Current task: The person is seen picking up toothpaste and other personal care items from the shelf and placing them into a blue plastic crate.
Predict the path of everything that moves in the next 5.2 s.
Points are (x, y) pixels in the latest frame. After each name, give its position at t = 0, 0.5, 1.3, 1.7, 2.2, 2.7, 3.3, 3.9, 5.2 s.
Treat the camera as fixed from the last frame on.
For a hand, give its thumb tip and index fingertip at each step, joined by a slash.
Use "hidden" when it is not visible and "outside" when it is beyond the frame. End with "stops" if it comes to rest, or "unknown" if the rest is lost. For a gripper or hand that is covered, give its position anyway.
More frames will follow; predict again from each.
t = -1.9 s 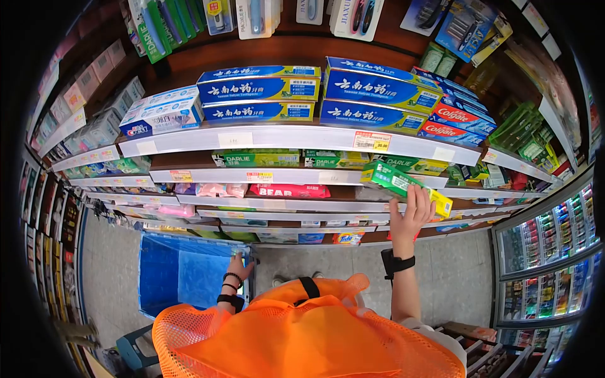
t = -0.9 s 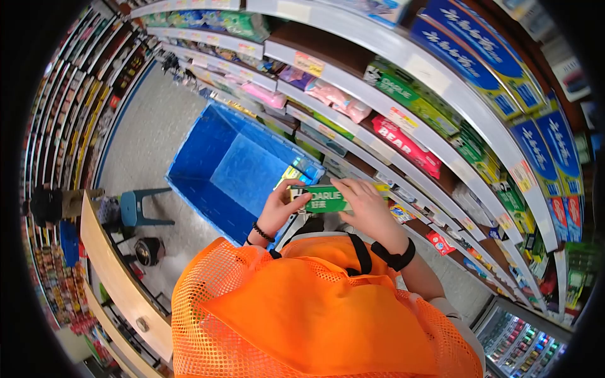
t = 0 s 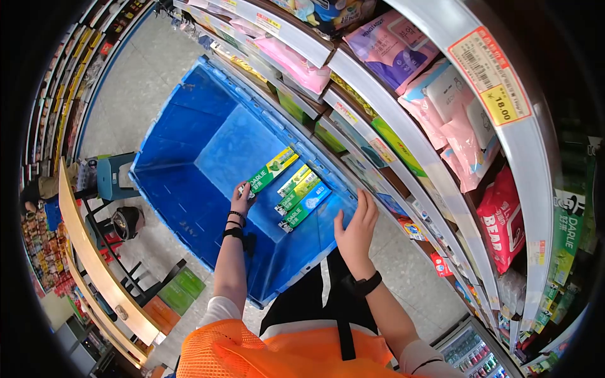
green and blue Darlie toothpaste box: (305, 207) (305, 207) (308, 202) (312, 202) (315, 234) hidden hidden hidden hidden
left hand: (248, 184)/(247, 181) (275, 188)/(265, 174) (292, 225)/(288, 225) (297, 219)/(289, 223) (295, 224)/(276, 216) outside unknown
right hand: (346, 212)/(362, 191) (348, 208)/(362, 188) (349, 207)/(364, 188) (350, 207)/(367, 187) (365, 249)/(388, 218) outside/(469, 308) unknown

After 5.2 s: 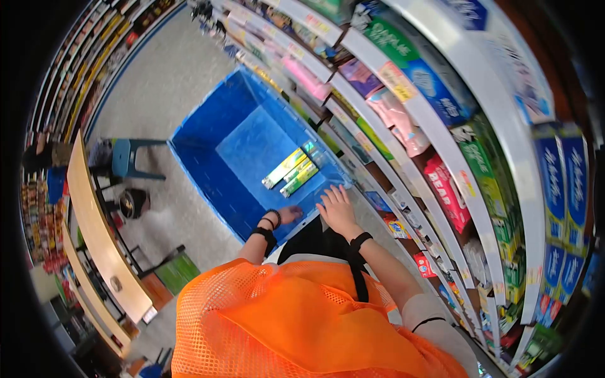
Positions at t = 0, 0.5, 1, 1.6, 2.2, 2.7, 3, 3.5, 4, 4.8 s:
large green and yellow Darlie toothpaste box: (284, 168) (284, 168) (284, 168) (284, 168) (284, 168) (284, 168) (284, 168) (284, 168) (287, 163) (292, 156)
lime green Darlie toothpaste box: (300, 180) (307, 173) (307, 166) (334, 194) (499, 211) (515, 180) (514, 172) (509, 164) stops
left hand: (301, 207)/(298, 202) (294, 183)/(287, 172) (303, 184)/(292, 172) (318, 209)/(317, 191) (483, 212)/(520, 208) (510, 166)/(544, 164) (506, 155)/(528, 141) (501, 148)/(519, 130) (357, 142)/(354, 121) (281, 178)/(273, 160)
right hand: (321, 202)/(326, 197) (323, 197)/(325, 187) (325, 193)/(328, 185) (383, 198)/(374, 188) (510, 251)/(531, 247) (523, 229)/(544, 227) (529, 227)/(537, 213) (528, 223)/(539, 211) (515, 235)/(534, 233) (319, 194)/(321, 186)

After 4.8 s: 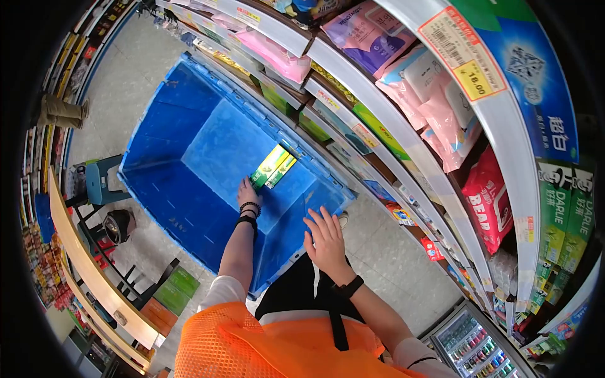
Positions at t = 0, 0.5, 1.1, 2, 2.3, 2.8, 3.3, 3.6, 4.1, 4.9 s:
large green and yellow Darlie toothpaste box: (268, 167) (270, 163) (314, 244) (529, 318) (532, 312) (551, 291) (554, 287) (555, 288) (554, 284) hidden
left hand: (259, 197)/(246, 176) (265, 192)/(252, 178) (296, 275)/(284, 254) (532, 347)/(553, 334) (555, 319)/(572, 306) (553, 308)/(575, 293) (559, 303)/(569, 288) (560, 303)/(569, 289) (560, 301)/(568, 290) (403, 307)/(408, 297)
right hand: (308, 233)/(309, 221) (313, 231)/(313, 219) (398, 283)/(395, 265) (510, 350)/(519, 341) (518, 343)/(522, 334) (548, 324)/(556, 313) (554, 313)/(558, 301) (554, 313)/(556, 304) (551, 308)/(551, 301) (486, 330)/(491, 327)

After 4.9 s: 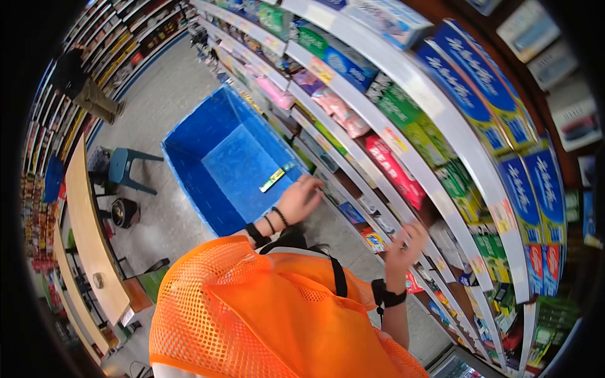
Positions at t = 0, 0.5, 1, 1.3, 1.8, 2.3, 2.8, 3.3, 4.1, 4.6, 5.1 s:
small green and yellow Darlie toothpaste box: (272, 180) (272, 171) (275, 174) (269, 181) (310, 174) (474, 209) (484, 186) (478, 181) (470, 180) stops
left hand: (320, 195)/(321, 185) (266, 190)/(260, 181) (270, 184)/(266, 180) (269, 183)/(262, 184) (293, 178)/(292, 166) (459, 200)/(484, 193) (474, 181)/(493, 178) (471, 188)/(489, 179) (421, 195)/(443, 185) (268, 220)/(263, 204) (269, 225)/(262, 209)
right hand: (402, 231)/(405, 226) (269, 199)/(276, 185) (271, 196)/(277, 186) (273, 194)/(278, 185) (336, 185)/(338, 178) (472, 232)/(488, 221) (490, 215)/(501, 207) (485, 210)/(497, 195) (447, 230)/(468, 212) (373, 261)/(379, 255) (359, 255)/(362, 252)

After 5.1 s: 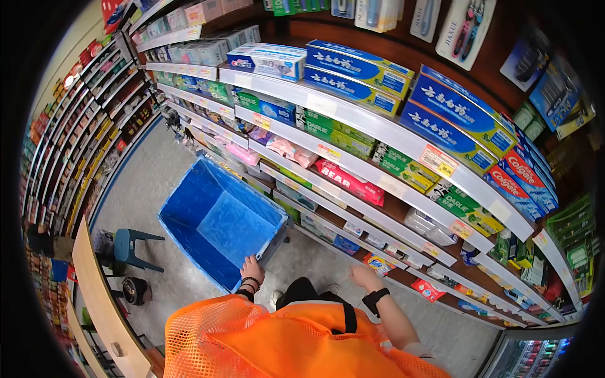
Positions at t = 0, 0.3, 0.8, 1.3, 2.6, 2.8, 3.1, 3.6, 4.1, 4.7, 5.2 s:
blue plastic crate: (222, 225) (219, 227) (207, 232) (204, 238) (202, 219) (198, 211) (206, 210) (230, 210) (223, 207) (224, 207) (234, 212)
left hand: (262, 269)/(253, 256) (262, 274)/(252, 259) (222, 300)/(218, 290) (209, 315)/(211, 299) (150, 237)/(155, 228) (150, 238)/(156, 226) (146, 231)/(153, 227) (131, 213)/(133, 211) (143, 184)/(145, 186) (156, 75)/(153, 68) (159, 74)/(157, 67)
right hand: (350, 275)/(353, 273) (332, 297)/(334, 293) (227, 286)/(234, 273) (222, 296)/(235, 284) (202, 265)/(213, 255) (160, 232)/(171, 230) (155, 198)/(168, 192) (176, 201)/(182, 203) (169, 193)/(175, 195) (169, 185)/(168, 192) (174, 185)/(179, 189)

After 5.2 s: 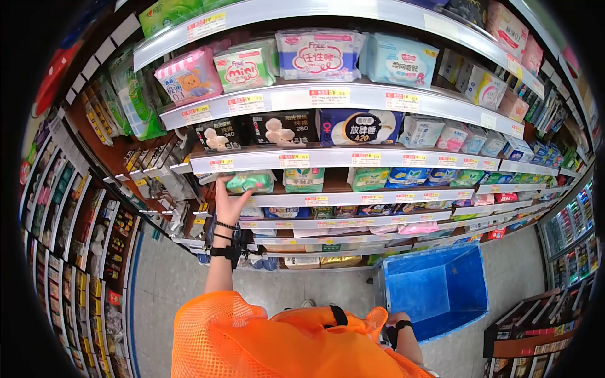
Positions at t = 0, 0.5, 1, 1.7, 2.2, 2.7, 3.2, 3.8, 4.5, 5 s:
green sanitary pad pack: (250, 182) (277, 210) (366, 263) (417, 273) (396, 272) (392, 286) (392, 286) (392, 286) (392, 286) hidden
green sanitary pad pack: (303, 180) (303, 180) (303, 180) (303, 180) (303, 180) (303, 180) (303, 180) (306, 188) (382, 240) (404, 248)
left hand: (250, 191)/(231, 176) (272, 228)/(256, 198) (361, 265)/(357, 248) (367, 260)/(364, 256) (306, 287)/(300, 287) (322, 269)/(320, 268) (314, 190)/(297, 181) (314, 194)/(294, 177) (385, 228)/(382, 223) (407, 240)/(401, 231)
right hand: (387, 327)/(389, 325) (370, 287)/(379, 277) (369, 269)/(378, 263) (422, 272)/(416, 280) (398, 274)/(396, 275) (383, 287)/(382, 289) (394, 296)/(393, 299) (405, 275)/(404, 277) (396, 246)/(397, 230) (423, 240)/(415, 246)

